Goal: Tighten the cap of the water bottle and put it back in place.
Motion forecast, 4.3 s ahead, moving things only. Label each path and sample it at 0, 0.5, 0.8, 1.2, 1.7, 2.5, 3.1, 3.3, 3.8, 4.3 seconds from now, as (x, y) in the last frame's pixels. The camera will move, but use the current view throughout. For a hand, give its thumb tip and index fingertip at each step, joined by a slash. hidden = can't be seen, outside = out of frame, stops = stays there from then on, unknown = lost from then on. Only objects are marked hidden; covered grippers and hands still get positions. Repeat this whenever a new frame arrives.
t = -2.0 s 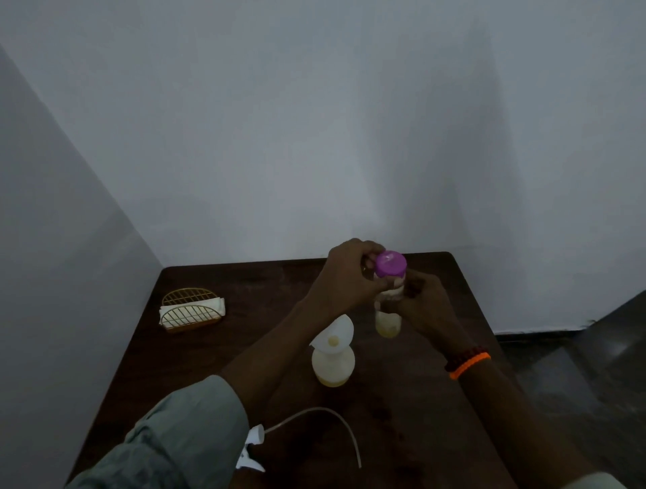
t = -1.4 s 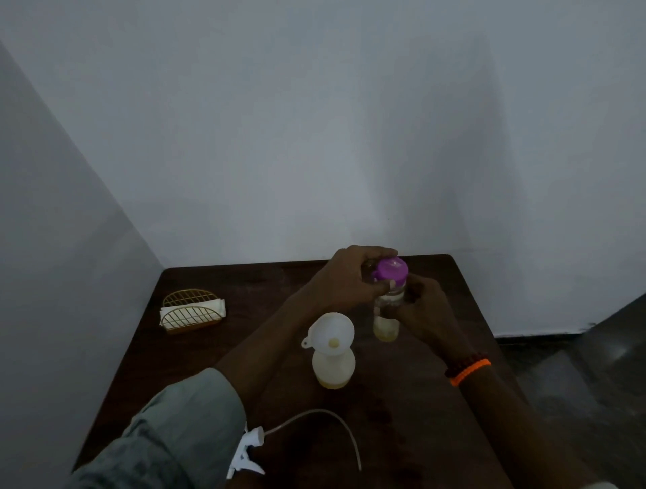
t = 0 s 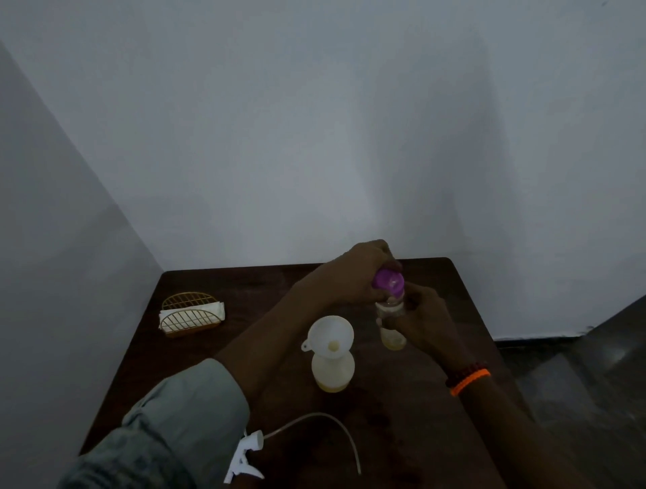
purple bottle cap: (390, 282) (393, 279) (388, 282) (389, 284) (385, 285) (382, 282) (382, 277) (381, 281) (380, 276) (380, 270)
left hand: (392, 294)/(400, 263) (398, 291)/(391, 264) (390, 298)/(396, 265) (392, 293)/(389, 269) (407, 279)/(366, 275) (384, 293)/(372, 269) (386, 290)/(370, 261) (379, 294)/(382, 262) (391, 276)/(368, 255) (381, 284)/(383, 246)

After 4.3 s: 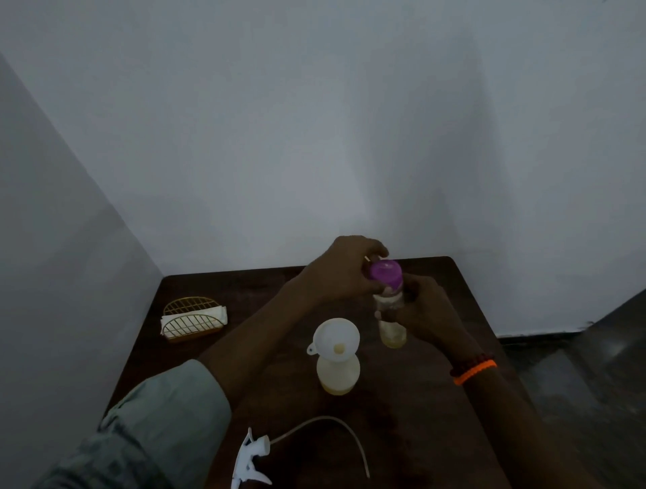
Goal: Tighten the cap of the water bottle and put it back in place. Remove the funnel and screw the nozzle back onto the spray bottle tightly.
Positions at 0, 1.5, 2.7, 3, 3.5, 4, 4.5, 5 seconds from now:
clear water bottle: (391, 313) (286, 250) (258, 261) stops
purple bottle cap: (386, 272) (277, 215) (252, 233) stops
white funnel: (336, 340) (336, 340) (336, 340) (336, 340) (335, 338) (335, 329) (308, 281) (298, 276)
left hand: (387, 287)/(388, 248) (275, 224)/(278, 198) (250, 236)/(248, 227) (314, 329)/(316, 336) (309, 336)/(318, 339) (310, 326)/(318, 327) (288, 283)/(291, 277) (280, 281)/(282, 277)
right hand: (377, 315)/(381, 289) (274, 247)/(279, 227) (288, 249)/(300, 244) (347, 305)/(346, 307) (352, 326)/(349, 332) (352, 315)/(347, 320) (324, 268)/(318, 266) (310, 270)/(306, 267)

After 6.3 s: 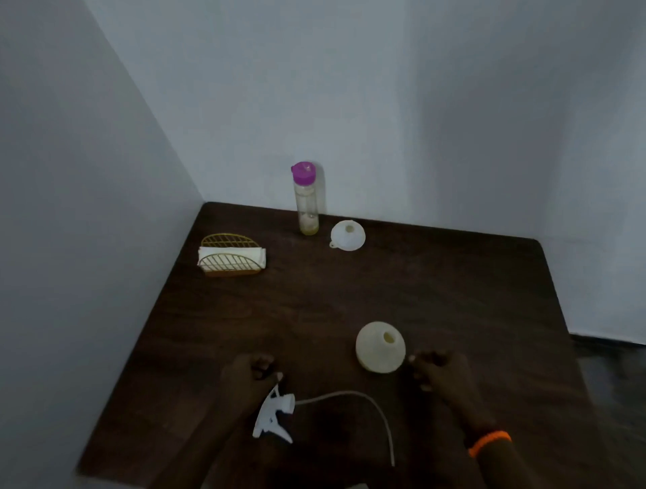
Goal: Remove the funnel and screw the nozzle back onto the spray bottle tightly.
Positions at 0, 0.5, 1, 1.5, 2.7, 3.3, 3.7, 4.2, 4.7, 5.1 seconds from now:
white spray nozzle with tube: (273, 412) (277, 404) (278, 389) (263, 333) (349, 323) (387, 325) (387, 323) (386, 325) stops
left hand: (282, 378)/(274, 365) (281, 421)/(266, 403) (282, 399)/(266, 389) (261, 360)/(243, 341) (360, 347)/(359, 319) (396, 343)/(396, 319) (399, 347)/(388, 317) (399, 350)/(388, 319) (402, 345)/(400, 324) (402, 345)/(403, 323)
right hand: (412, 361)/(413, 361) (383, 449)/(398, 464) (389, 426)/(395, 433) (389, 327)/(397, 327) (374, 355)/(378, 337) (377, 350)/(393, 333) (377, 352)/(387, 337) stops

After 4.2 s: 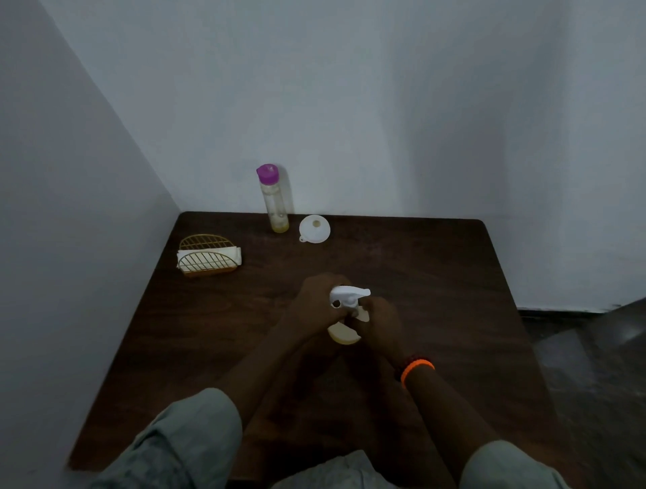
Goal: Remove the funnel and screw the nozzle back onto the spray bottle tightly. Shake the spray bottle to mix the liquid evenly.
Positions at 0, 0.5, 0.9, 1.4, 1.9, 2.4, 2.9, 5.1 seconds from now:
white spray nozzle with tube: (348, 295) (351, 296) (351, 297) (351, 297) (350, 298) (348, 298) (349, 296) (345, 376)
translucent spray bottle: (346, 329) (347, 330) (347, 332) (347, 331) (348, 331) (348, 331) (345, 328) (400, 450)
left hand: (357, 311)/(346, 287) (358, 305)/(355, 288) (358, 305)/(358, 287) (356, 308)/(359, 282) (360, 309)/(354, 282) (361, 304)/(349, 283) (355, 306)/(352, 281) (422, 483)/(382, 422)
right hand: (344, 319)/(351, 308) (341, 320)/(354, 311) (341, 318)/(351, 311) (344, 320)/(353, 309) (342, 320)/(351, 310) (342, 319)/(349, 309) (342, 321)/(348, 308) (328, 396)/(342, 382)

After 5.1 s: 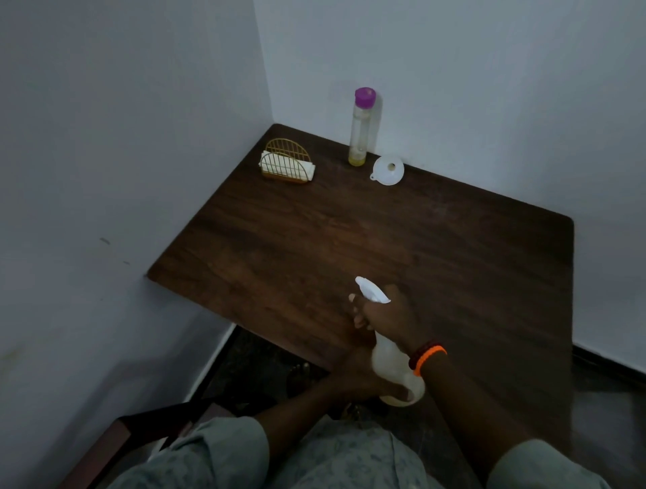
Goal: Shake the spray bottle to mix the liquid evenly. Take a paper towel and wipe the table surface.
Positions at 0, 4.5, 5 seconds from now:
white spray nozzle with tube: (371, 290) (452, 137) (452, 137)
translucent spray bottle: (397, 371) (437, 172) (437, 172)
left hand: (408, 391)/(390, 340) (358, 163)/(359, 164) (254, 146)/(255, 146)
right hand: (351, 298)/(366, 297) (370, 172)/(368, 178) (312, 157)/(313, 155)

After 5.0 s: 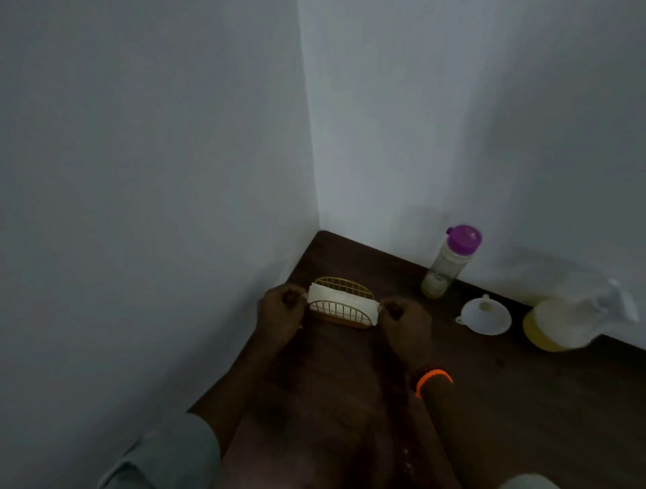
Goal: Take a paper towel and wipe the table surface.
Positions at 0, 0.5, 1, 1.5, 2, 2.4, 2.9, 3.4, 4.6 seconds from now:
white paper towel: (343, 301) (342, 302) (342, 300) (341, 299) (352, 300) (399, 372) (474, 477) outside outside
left hand: (304, 297)/(305, 296) (312, 287)/(312, 284) (309, 298)/(311, 296) (305, 294)/(307, 294) (310, 283)/(309, 286) (355, 363)/(352, 350) (486, 472)/(493, 461) outside outside
right hand: (381, 308)/(380, 300) (375, 306)/(376, 301) (374, 307)/(374, 306) (374, 309)/(374, 308) (401, 302)/(397, 293) (455, 372)/(448, 366) (501, 460)/(501, 436) outside/(532, 476) outside

